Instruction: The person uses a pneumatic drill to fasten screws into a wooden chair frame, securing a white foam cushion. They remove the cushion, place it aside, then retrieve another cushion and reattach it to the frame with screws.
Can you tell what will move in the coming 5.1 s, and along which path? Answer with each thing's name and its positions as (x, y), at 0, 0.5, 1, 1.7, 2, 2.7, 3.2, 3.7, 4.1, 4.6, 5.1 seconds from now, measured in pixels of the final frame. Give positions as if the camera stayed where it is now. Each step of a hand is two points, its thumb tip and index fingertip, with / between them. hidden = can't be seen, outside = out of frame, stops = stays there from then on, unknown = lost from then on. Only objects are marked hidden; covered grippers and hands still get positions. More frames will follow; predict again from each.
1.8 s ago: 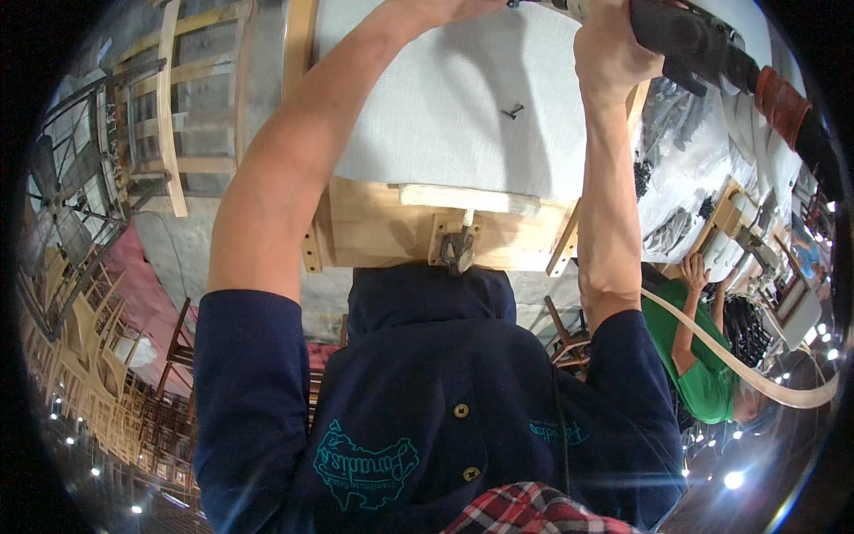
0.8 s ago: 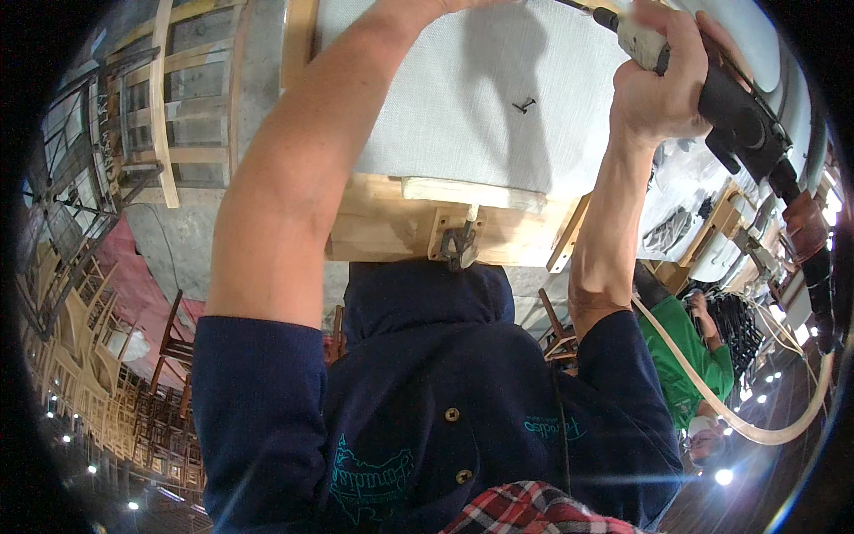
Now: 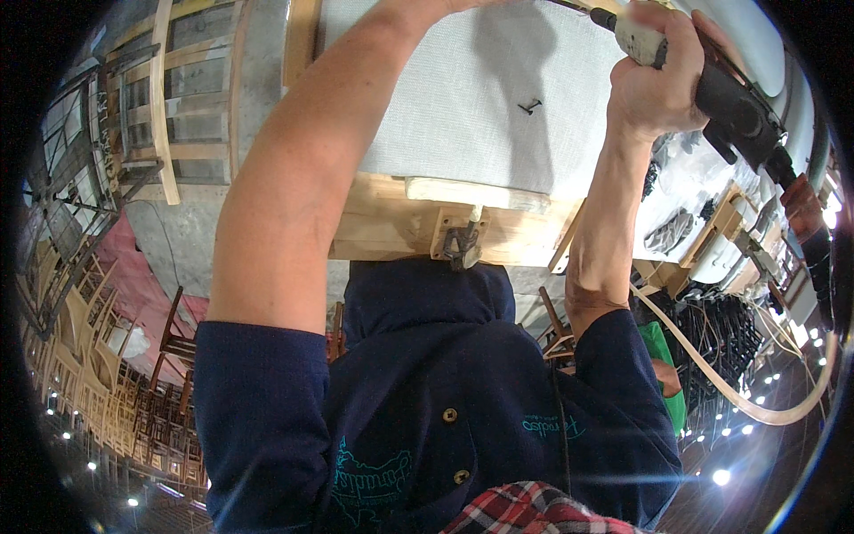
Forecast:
pneumatic drill with air hose: (723, 96) (708, 72) (709, 48) (711, 45) (706, 41) (698, 28) (687, 22) (691, 18) (685, 19) (721, 250) (691, 274)
small black screw: (534, 104) (534, 104) (534, 104) (534, 104) (534, 104) (534, 104) (534, 104) (534, 104) (534, 104) (534, 104) (552, 104)
left hand: outside outside outside outside outside outside outside outside outside (530, 2)/outside (540, 97)/(528, 85)
right hand: (678, 25)/(677, 13) (642, 1)/(635, 2) outside outside outside outside outside outside outside (688, 170)/(713, 176) (675, 219)/(702, 223)

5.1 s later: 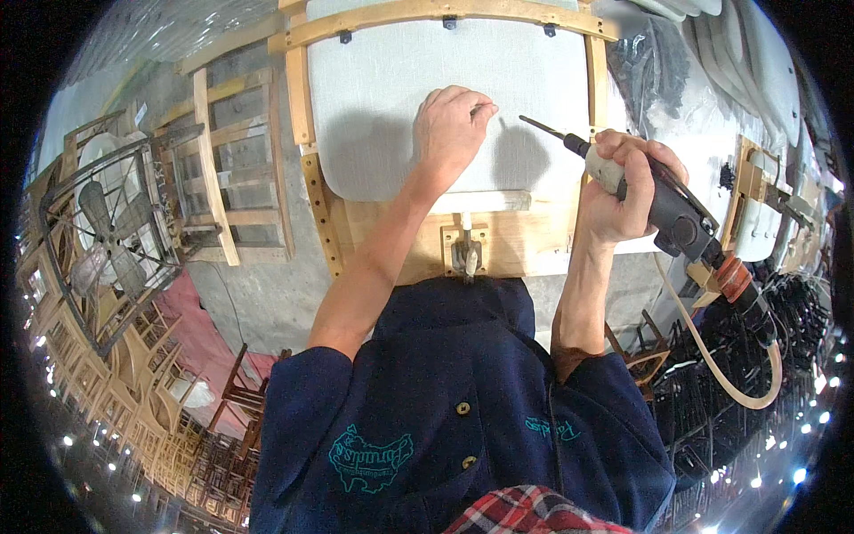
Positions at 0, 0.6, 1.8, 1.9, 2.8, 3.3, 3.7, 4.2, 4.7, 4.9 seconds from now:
pneumatic drill with air hose: (666, 206) (693, 203) (692, 114) (690, 113) (665, 50) (699, 97) (688, 94) (682, 89) (667, 71) (656, 57)
small black screw: (494, 107) (512, 101) (555, 33) (554, 34) hidden hidden hidden hidden hidden hidden
left hand: (494, 108)/(485, 102) (508, 94)/(518, 98) (544, 34)/(544, 12) (543, 33)/(544, 12) (541, 29)/(546, 13) stops
right hand: (625, 157)/(651, 146) (688, 171)/(698, 149) (666, 71)/(682, 68) (662, 66)/(678, 63) (621, 14)/(635, 4) (660, 49)/(676, 44) (638, 43)/(641, 41) (632, 39)/(633, 39) (629, 32)/(644, 26) (611, 22)/(624, 13)

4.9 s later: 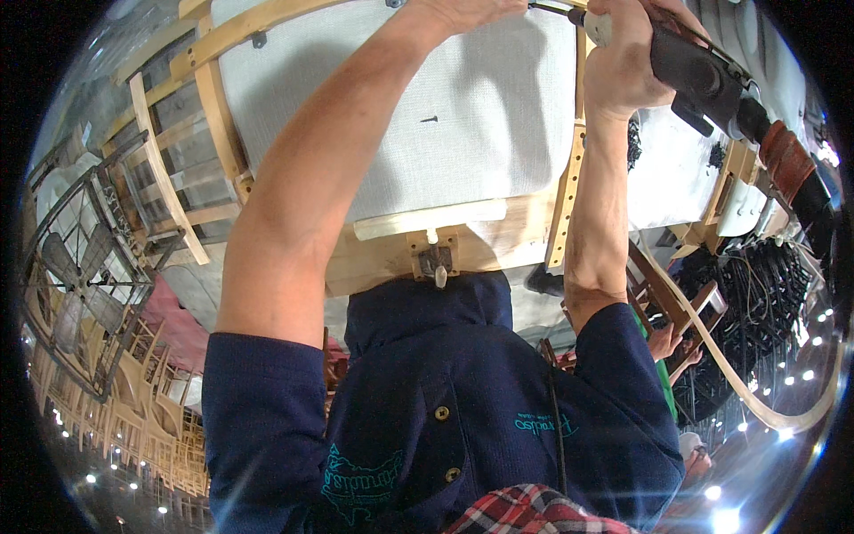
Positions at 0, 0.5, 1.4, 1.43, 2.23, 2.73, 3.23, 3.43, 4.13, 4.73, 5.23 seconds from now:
pneumatic drill with air hose: (681, 64) (695, 57) (686, 47) (686, 46) (679, 27) (750, 156) (682, 252) (661, 246) (636, 228) (413, 33) (349, 8)
small black screw: (430, 120) (430, 120) (430, 120) (430, 120) (430, 120) (434, 116) (378, 148) (349, 168) (321, 144) (219, 76) hidden
left hand: outside (522, 3)/outside (522, 2)/outside (522, 1)/outside (518, 1)/outside (454, 115)/(447, 88) (371, 126)/(386, 104) (352, 149)/(366, 125) (327, 122)/(354, 105) (272, 31)/(247, 7) (270, 28)/(251, 10)
right hand: (624, 6)/outside (642, 1)/outside outside outside outside (693, 78)/(700, 63) (693, 214)/(704, 179) (671, 211)/(680, 169) (621, 173)/(633, 120) (311, 5)/(282, 2) (276, 4)/outside

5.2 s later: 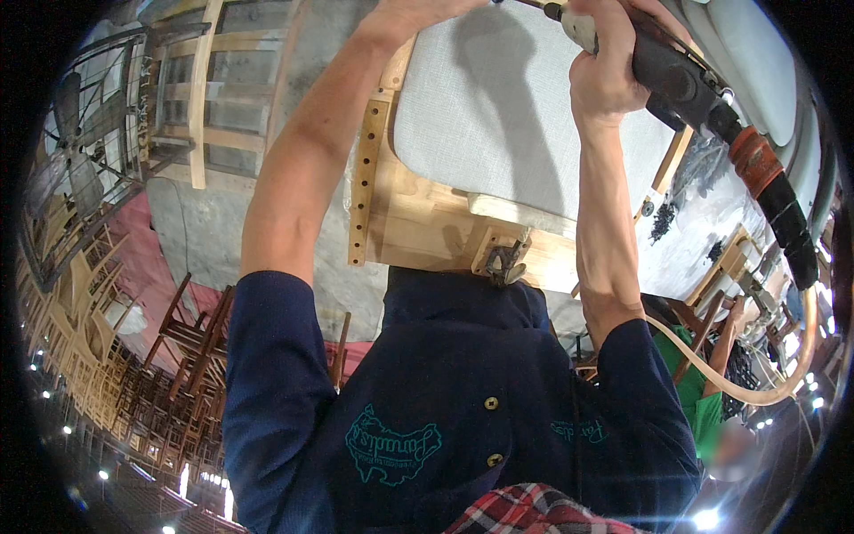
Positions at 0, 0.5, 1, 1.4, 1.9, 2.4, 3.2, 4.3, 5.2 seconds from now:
pneumatic drill with air hose: (659, 68) (631, 1) (661, 34) (660, 67) (640, 48) (589, 0) outside outside (716, 125)
right hand: (611, 12)/outside outside outside (619, 6)/outside outside outside outside outside (628, 40)/(652, 18)

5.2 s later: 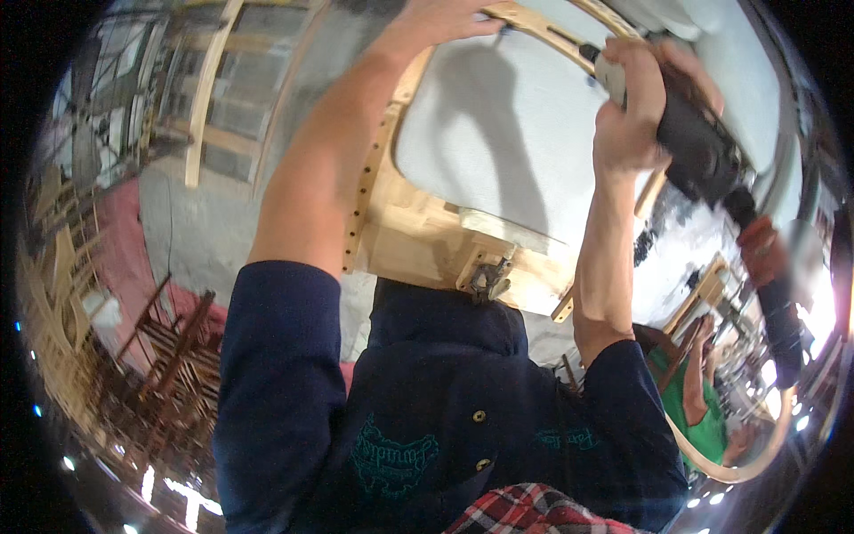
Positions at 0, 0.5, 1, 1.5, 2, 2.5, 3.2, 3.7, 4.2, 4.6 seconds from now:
pneumatic drill with air hose: (685, 131) (680, 345) (675, 320) (663, 281) (671, 291) stops
left hand: (503, 24)/(510, 1) (483, 14)/outside (446, 118)/(445, 79) (435, 198)/(423, 160) (437, 224)/(434, 202) (439, 229)/(438, 209) (437, 251)/(439, 236) (433, 224)/(431, 205) (457, 194)/(458, 183) (444, 199)/(442, 189)
right hand: (615, 69)/(637, 49) (673, 296)/(680, 299) (672, 273)/(676, 275) (635, 244)/(643, 244) (504, 236)/(489, 249) (452, 272)/(451, 285) (447, 311)/(443, 258) (426, 329)/(435, 282) (417, 324)/(422, 277) (437, 322)/(441, 302)

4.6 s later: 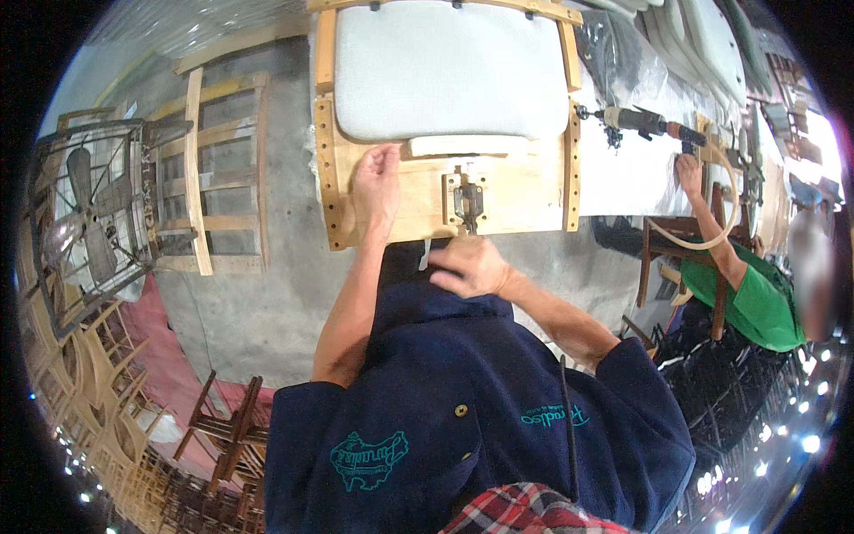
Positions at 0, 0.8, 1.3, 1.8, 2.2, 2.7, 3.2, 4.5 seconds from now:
white seat cushion with black clips: (454, 57) (459, 56) (455, 56) (455, 65) (473, 130) (416, 224) (439, 232) hidden
left hand: (399, 150)/(397, 147) (381, 118)/(363, 124) (367, 90)/(337, 112) (371, 86)/(347, 107) (354, 198)/(337, 183) (253, 235)/(211, 201) (233, 213)/(208, 176) unknown
right hand: (442, 269)/(437, 247) (563, 122)/(559, 127) (556, 99)/(571, 120) (551, 85)/(560, 107) (614, 187)/(609, 187) (616, 172)/(625, 151) (631, 208)/(649, 172) unknown

